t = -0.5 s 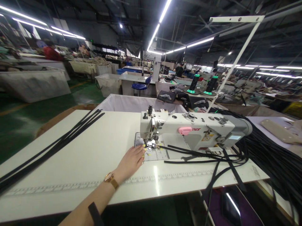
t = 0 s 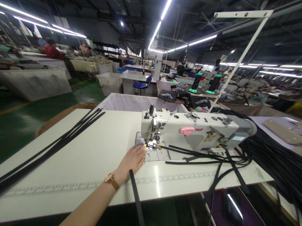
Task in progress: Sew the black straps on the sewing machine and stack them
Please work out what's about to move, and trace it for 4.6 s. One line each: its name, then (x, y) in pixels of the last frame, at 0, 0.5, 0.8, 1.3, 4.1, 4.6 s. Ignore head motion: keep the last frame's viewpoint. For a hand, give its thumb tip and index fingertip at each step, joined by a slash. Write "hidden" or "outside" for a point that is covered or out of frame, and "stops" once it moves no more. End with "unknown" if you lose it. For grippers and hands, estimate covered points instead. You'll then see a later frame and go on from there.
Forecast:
black strap: hidden hidden (148, 176) (148, 177) (200, 198) (154, 177)
metal thread snips: hidden hidden (154, 182) (153, 171) outside (158, 176)
left hand: (143, 157)/(148, 151) (143, 156)/(146, 149) (142, 156)/(146, 151) (144, 158)/(147, 151) (141, 139)/(140, 138) (138, 138)/(137, 140)

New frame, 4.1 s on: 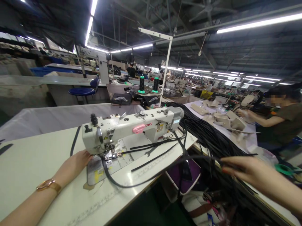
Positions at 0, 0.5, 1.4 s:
black strap: (75, 140) (66, 143) (64, 146)
black strap: (158, 176) (117, 186) (119, 192)
metal thread snips: (219, 162) (118, 182) (95, 164)
left hand: (94, 155)/(93, 155) (87, 157)/(88, 159) (85, 160)/(86, 164)
right hand: (229, 154)/(227, 152) (120, 183)/(121, 187) (95, 157)/(91, 162)

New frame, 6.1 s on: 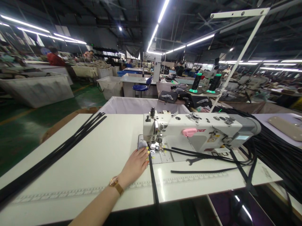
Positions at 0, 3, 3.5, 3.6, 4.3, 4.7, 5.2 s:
black strap: (154, 183) (153, 183) (153, 182) (153, 182) (151, 170) (150, 161) hidden

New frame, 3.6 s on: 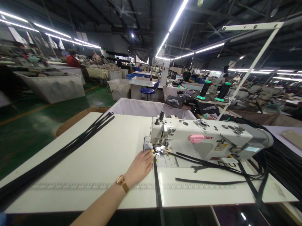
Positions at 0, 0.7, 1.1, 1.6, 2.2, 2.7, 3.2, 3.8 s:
black strap: (158, 185) (156, 173) (155, 164) hidden hidden hidden (144, 125) (136, 131)
left hand: (152, 163)/(156, 156) (152, 163)/(156, 156) (152, 163)/(155, 156) (152, 163)/(155, 155) (152, 162)/(156, 155) (155, 145)/(158, 140) (154, 145)/(154, 144) (150, 155)/(148, 156)

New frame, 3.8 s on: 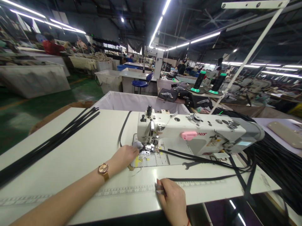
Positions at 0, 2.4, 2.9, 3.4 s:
black strap: (123, 129) (146, 192) (146, 193) (146, 200)
metal thread snips: (160, 188) hidden hidden outside
left hand: (138, 154)/(137, 155) (140, 164)/(145, 156) stops

